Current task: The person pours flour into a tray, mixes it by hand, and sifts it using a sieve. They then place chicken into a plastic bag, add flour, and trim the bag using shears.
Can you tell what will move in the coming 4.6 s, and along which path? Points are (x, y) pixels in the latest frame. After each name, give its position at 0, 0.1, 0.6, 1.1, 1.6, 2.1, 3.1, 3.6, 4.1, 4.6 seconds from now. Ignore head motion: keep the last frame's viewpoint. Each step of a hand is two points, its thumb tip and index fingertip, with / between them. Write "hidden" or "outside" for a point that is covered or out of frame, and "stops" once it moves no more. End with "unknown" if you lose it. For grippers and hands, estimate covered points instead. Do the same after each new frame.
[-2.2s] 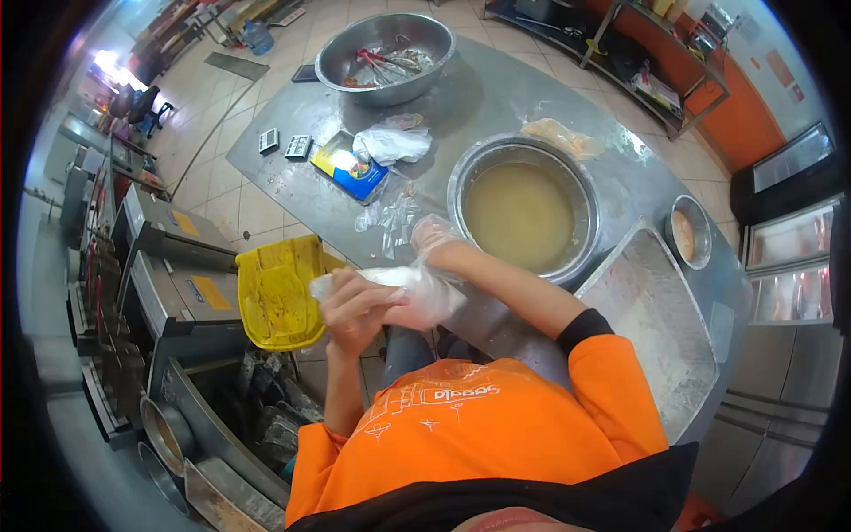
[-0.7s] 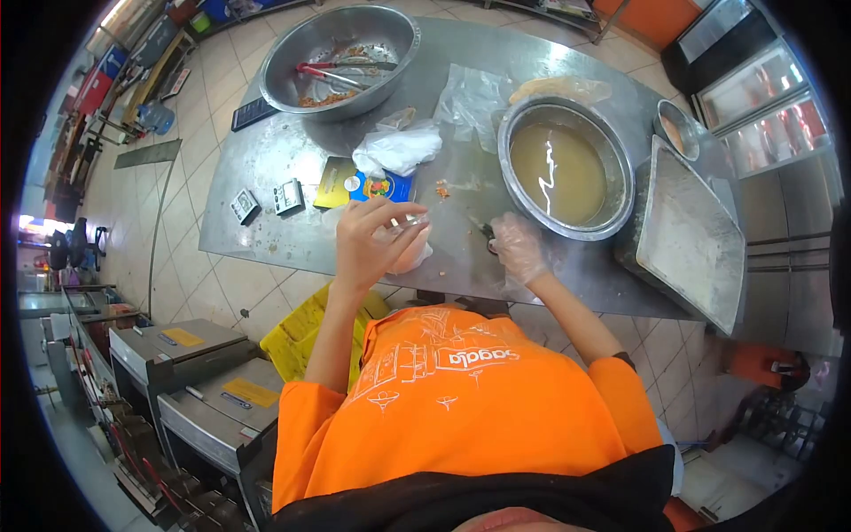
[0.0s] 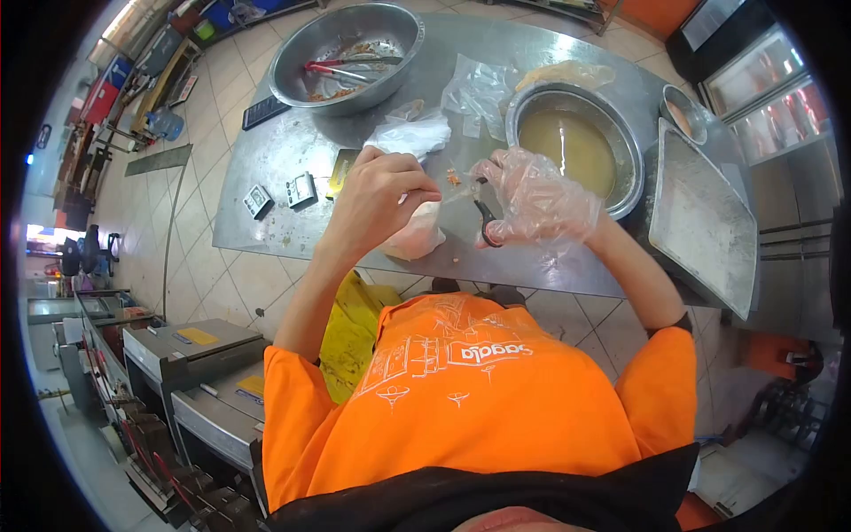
clear plastic bag of flour: (414, 233) (413, 234) (416, 234) (405, 229) (408, 226) (406, 224) (408, 228) (443, 234) (701, 222) (715, 228)
black and red scissors: (483, 215) (483, 213) (438, 209) (435, 215) (444, 207) (467, 188) (403, 193) (487, 198) (493, 202) (499, 206)
left hand: (428, 196)/(429, 194) (427, 198)/(428, 196) (426, 200)/(428, 195) (376, 209)/(373, 198) (379, 203)/(380, 195) (378, 202)/(379, 197) (377, 198)/(372, 197) (433, 223)/(406, 235) (753, 194)/(722, 192) (732, 226)/(716, 208)
right hand: (494, 227)/(483, 172) (492, 233)/(478, 176) (459, 216)/(456, 197) (458, 235)/(463, 204) (461, 238)/(476, 207) (487, 226)/(499, 186) (421, 215)/(423, 188) (493, 218)/(494, 203) (711, 279)/(671, 225) (736, 248)/(710, 232)

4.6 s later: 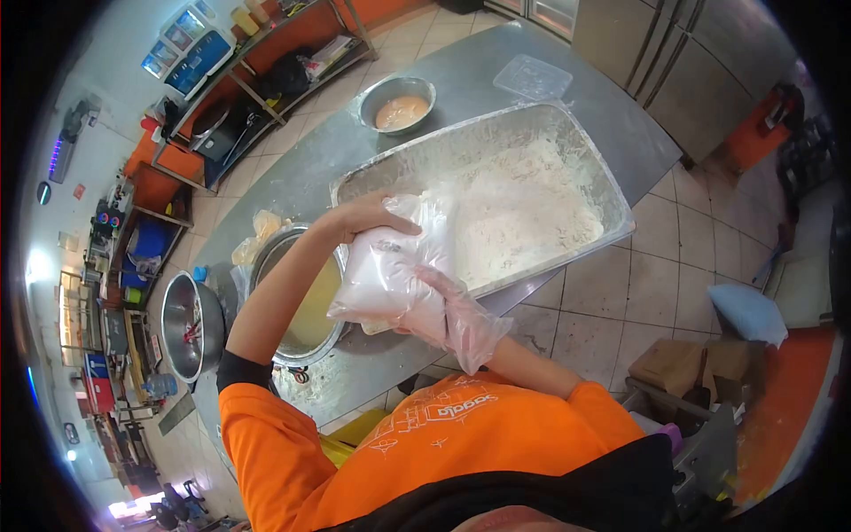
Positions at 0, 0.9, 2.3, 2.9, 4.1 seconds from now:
clear plastic bag of flour: (394, 266) (395, 279) (429, 261) (355, 362) (242, 390)
left hand: (422, 228)/(419, 210) (397, 216)/(391, 220) (405, 201)/(397, 199) (305, 390)/(300, 396) (248, 415)/(236, 421)
right hand: (424, 265)/(397, 273) (443, 243)/(405, 252) (470, 216)/(449, 220) (534, 220)/(512, 213) (257, 351)/(254, 362)

